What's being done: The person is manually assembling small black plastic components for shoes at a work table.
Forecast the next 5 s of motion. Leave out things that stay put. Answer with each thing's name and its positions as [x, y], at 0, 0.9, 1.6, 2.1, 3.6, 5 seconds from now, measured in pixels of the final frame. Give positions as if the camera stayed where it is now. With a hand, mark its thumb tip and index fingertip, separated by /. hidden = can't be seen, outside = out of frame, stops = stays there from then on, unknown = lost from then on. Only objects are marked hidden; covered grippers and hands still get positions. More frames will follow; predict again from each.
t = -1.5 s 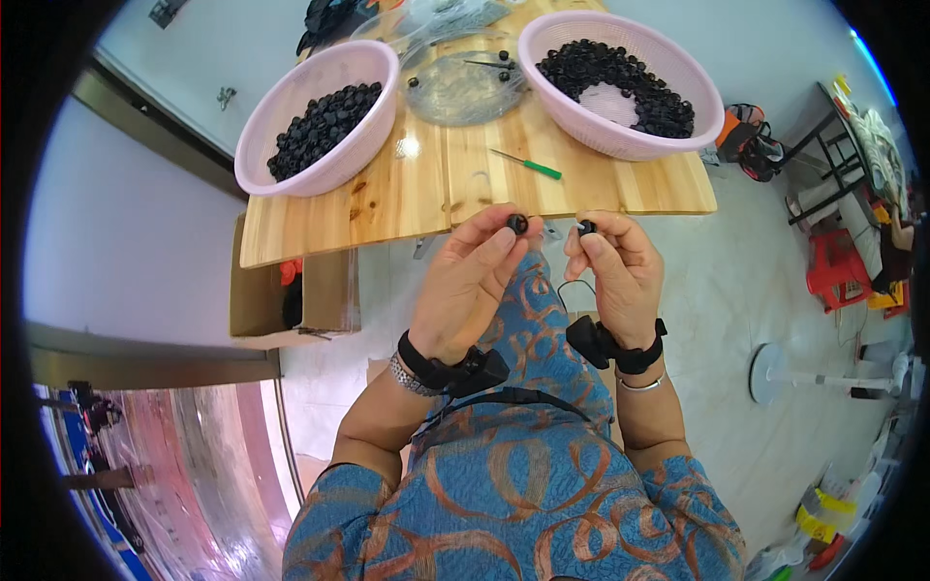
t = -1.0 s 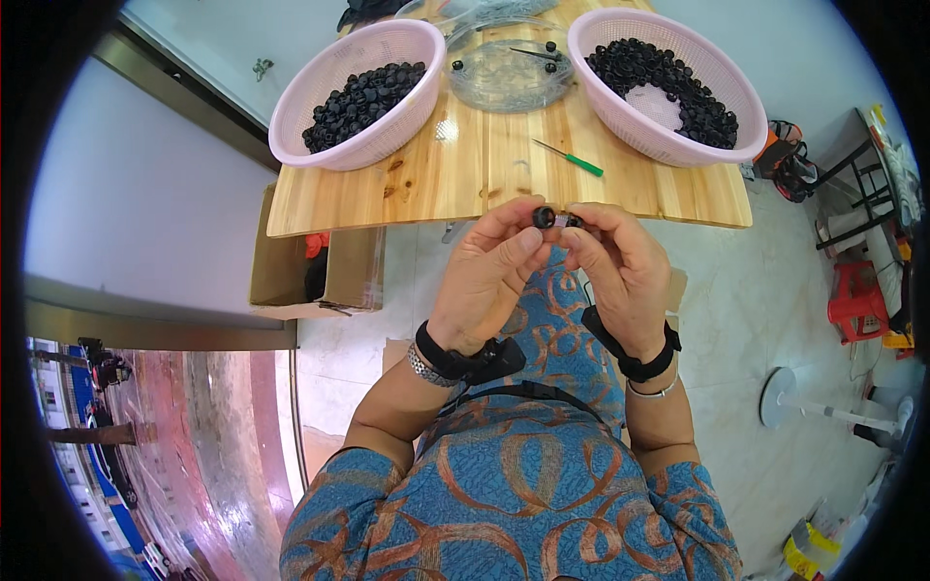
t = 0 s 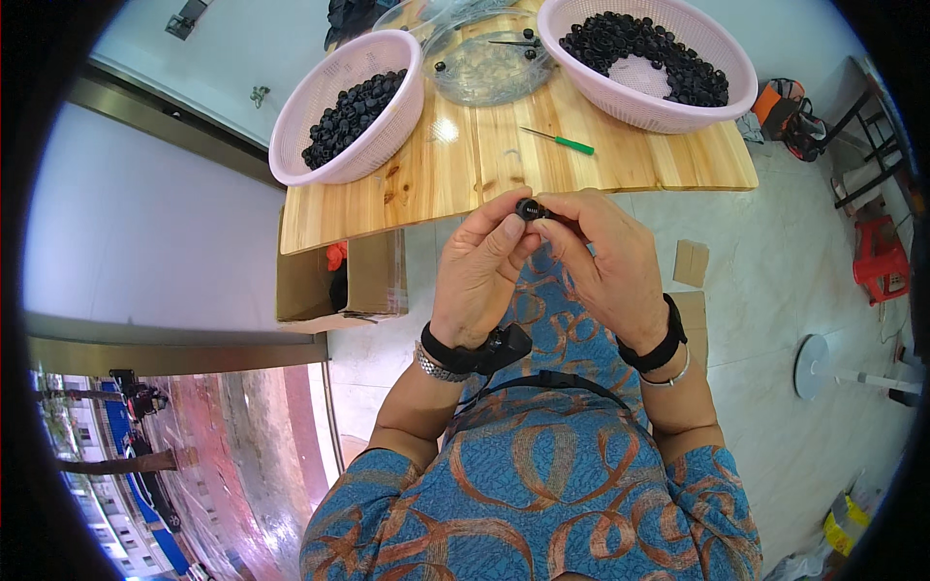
black round plastic cap: [527, 209] [542, 225] [551, 228] [559, 245] [502, 198] hidden
small black plastic insert: [546, 214] [554, 229] [561, 231] [565, 242] [509, 197] hidden
left hand: [510, 221]/[523, 193] [530, 241]/[532, 211] [536, 242]/[542, 213] [542, 254]/[552, 227] [476, 193]/[504, 182] [419, 14]/[421, 11]
right hand: [553, 230]/[554, 204] [558, 246]/[565, 225] [567, 247]/[572, 226] [562, 258]/[572, 241] [508, 217]/[513, 198] [565, 191]/[569, 181]

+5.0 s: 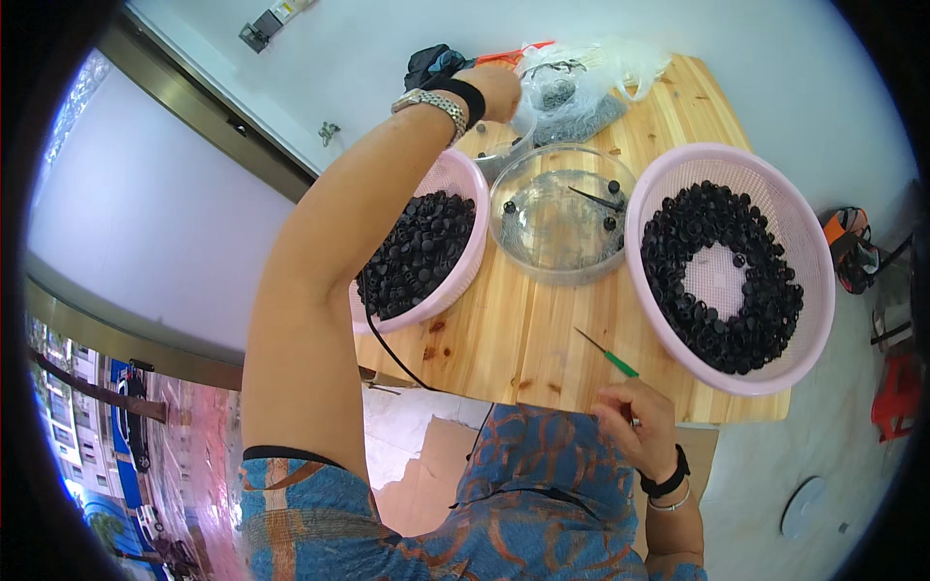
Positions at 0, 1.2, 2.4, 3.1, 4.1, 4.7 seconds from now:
small black plastic insert: hidden [533, 122] [509, 329] [506, 325] hidden hidden
left hand: [501, 123]/[503, 117] [521, 131]/[536, 120] [494, 331]/[507, 323] [492, 328]/[503, 318] [531, 288]/[541, 283] [529, 284]/[540, 281]
right hand: [598, 409]/[605, 399] [596, 416]/[604, 405] [581, 237]/[588, 232] [568, 214]/[574, 212] [546, 301]/[546, 286] [543, 308]/[535, 285]

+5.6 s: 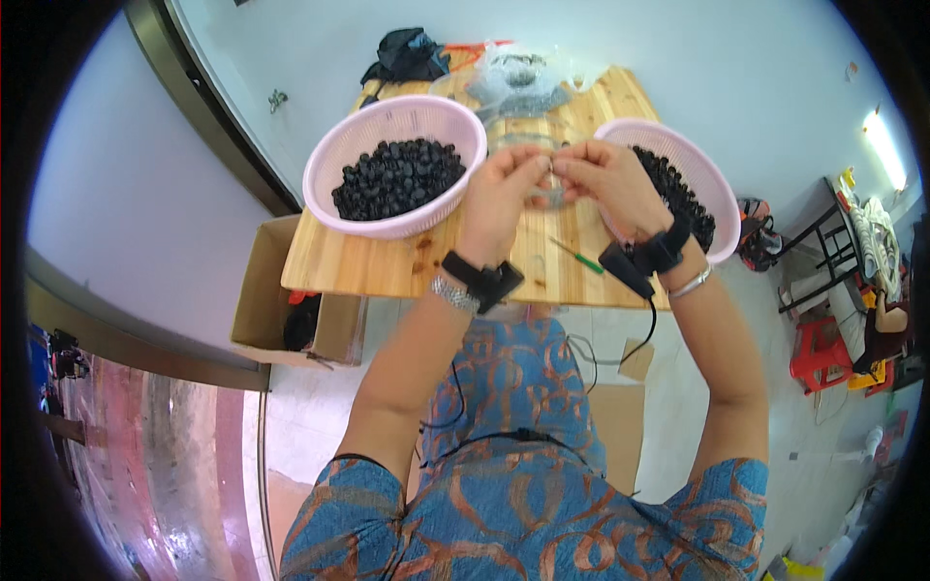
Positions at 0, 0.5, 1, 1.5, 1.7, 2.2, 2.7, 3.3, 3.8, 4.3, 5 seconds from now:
small black plastic insert: hidden [521, 192] [532, 328] [549, 325] [546, 327] [555, 332] [559, 334] [563, 336] [635, 330] [710, 320] [705, 323]
small metal spring: [551, 164] [547, 256] [541, 339] [559, 334] [566, 332] [561, 339] [563, 337] [565, 335] [634, 330] [711, 318] [704, 321]
left hand: [543, 159]/[544, 153] [513, 196]/[516, 184] [518, 329]/[528, 316] [533, 327]/[544, 314] [536, 330]/[545, 315] [547, 344]/[555, 325] [548, 352]/[561, 338] [553, 342]/[558, 327] [622, 328]/[632, 315] [689, 237]/[698, 228] [633, 217]/[629, 210]
right hand: [562, 162]/[556, 162] [584, 208]/[585, 209] [549, 347]/[549, 342] [568, 342]/[568, 336] [574, 342]/[574, 336] [568, 347]/[571, 344] [571, 353]/[578, 351] [573, 354]/[579, 337] [629, 341]/[643, 327] [709, 328]/[714, 313] [706, 331]/[708, 317]

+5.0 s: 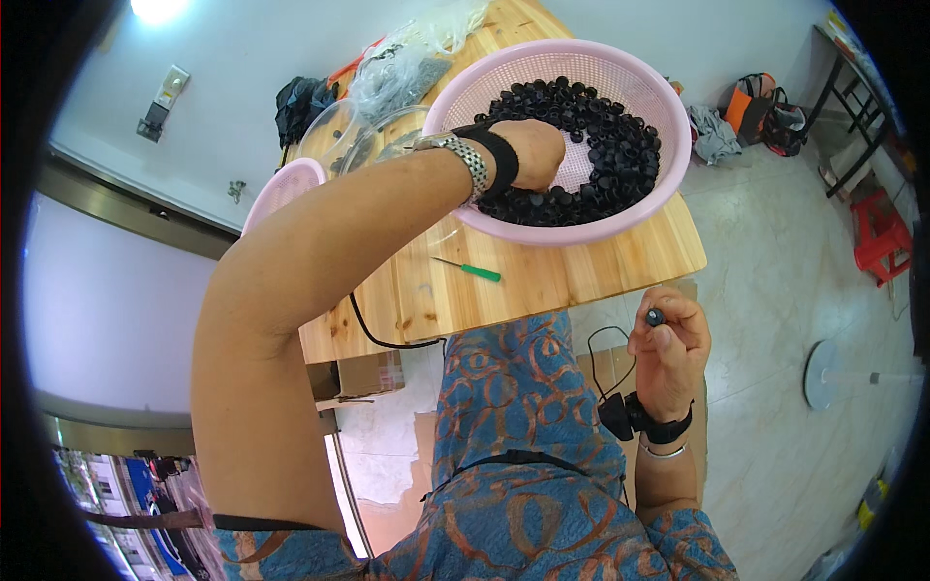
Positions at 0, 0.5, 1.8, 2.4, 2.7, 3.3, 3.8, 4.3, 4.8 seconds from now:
small black plastic insert: [655, 317] [623, 297] [531, 330] [451, 349] [445, 353] [429, 364] [428, 369] [430, 371] [435, 379]
black round plastic cap: hidden [541, 198] [459, 331] [430, 336] [431, 345] [424, 347] [423, 351] [425, 352] [429, 358]
small metal spring: [654, 314] [621, 296] [528, 329] hidden hidden hidden hidden hidden hidden
left hand: [540, 183]/[537, 174] [529, 202]/[546, 185] [450, 343]/[453, 318] [419, 351]/[423, 319] [422, 360]/[422, 330] [416, 360]/[417, 327] [412, 365]/[412, 338] [414, 367]/[413, 339] [417, 373]/[415, 344]
right hand: [657, 329]/[662, 303] [635, 309]/[626, 281] [539, 345]/[529, 319] [455, 364]/[454, 340] [449, 367]/[447, 343] [437, 375]/[431, 357] [439, 378]/[434, 366] [441, 381]/[443, 369] [445, 388]/[450, 376]

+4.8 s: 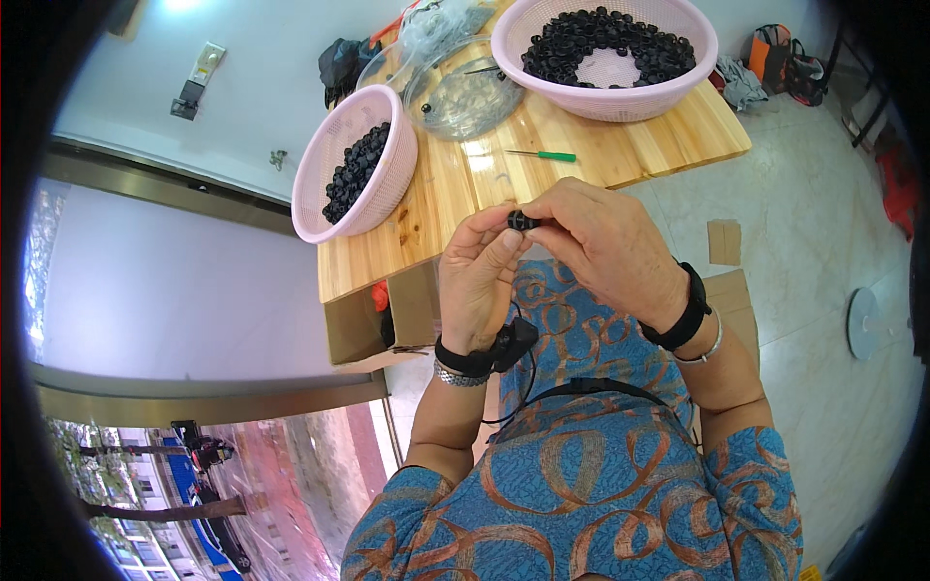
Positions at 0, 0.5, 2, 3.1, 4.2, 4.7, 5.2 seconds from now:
small black plastic insert: [533, 222] [535, 221] [545, 249] [532, 223] [522, 232] [503, 224] hidden
black round plastic cap: [519, 219] [519, 218] [540, 253] [526, 225] [516, 233] [497, 226] [326, 173]
left hand: [507, 235]/[504, 207] [507, 234]/[505, 204] [526, 262]/[531, 238] [510, 222]/[525, 196] [497, 231]/[541, 231] [480, 234]/[520, 225] [327, 190]/[326, 161]
right hand: [544, 233]/[548, 217] [549, 230]/[555, 216] [548, 274]/[556, 243] [535, 249]/[530, 212] [524, 251]/[510, 220] [514, 241]/[492, 212] [545, 204]/[530, 179]

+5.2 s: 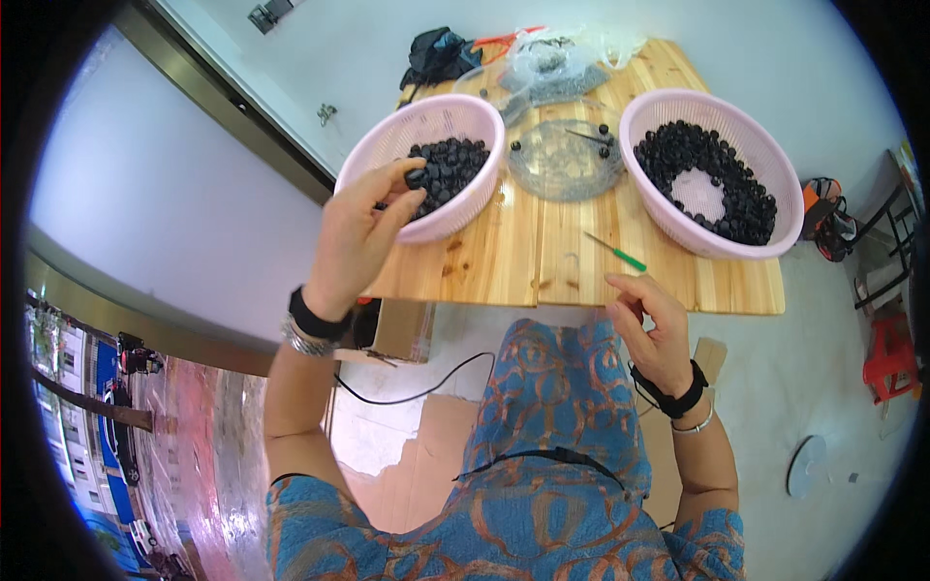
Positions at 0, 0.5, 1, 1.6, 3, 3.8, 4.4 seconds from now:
small black plastic insert: hidden hidden hidden hidden [467, 273] [494, 298] [477, 306]
left hand: [410, 197]/[420, 163] [493, 87]/[496, 78] [516, 129]/[518, 121] [491, 108]/[493, 111] [455, 277]/[464, 262] [480, 301]/[485, 292] [462, 312]/[470, 298]
right hand: [615, 307]/[613, 279] [621, 291]/[619, 274] [624, 288]/[623, 273] [624, 293]/[625, 276] [561, 174]/[561, 167] [556, 171]/[552, 167] [537, 133]/[540, 136]

